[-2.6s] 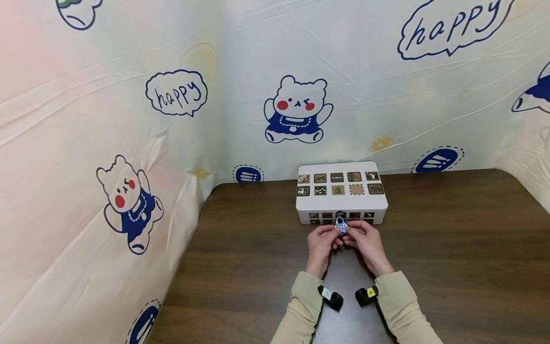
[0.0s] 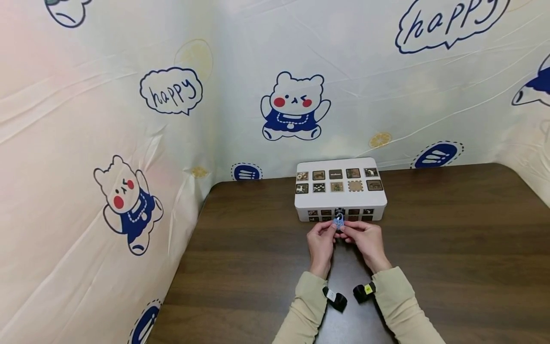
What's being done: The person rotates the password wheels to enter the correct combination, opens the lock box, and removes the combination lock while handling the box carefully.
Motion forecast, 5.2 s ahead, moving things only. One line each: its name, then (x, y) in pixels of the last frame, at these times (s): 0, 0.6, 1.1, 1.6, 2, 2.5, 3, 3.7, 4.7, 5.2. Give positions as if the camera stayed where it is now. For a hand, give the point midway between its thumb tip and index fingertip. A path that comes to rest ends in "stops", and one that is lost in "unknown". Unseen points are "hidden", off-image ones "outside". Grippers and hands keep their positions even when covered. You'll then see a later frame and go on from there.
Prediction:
small blue combination padlock: (339, 222) (338, 221) (337, 221) (340, 223) (341, 227) (350, 232) (364, 237) (382, 246) (396, 249) (400, 252)
left hand: (327, 223) (325, 219) (326, 218) (329, 221) (332, 225) (340, 233) (355, 238) (373, 249) (387, 255) (392, 257)
right hand: (335, 226) (333, 226) (332, 226) (335, 226) (339, 228) (346, 233) (360, 238) (381, 246) (396, 252) (399, 253)

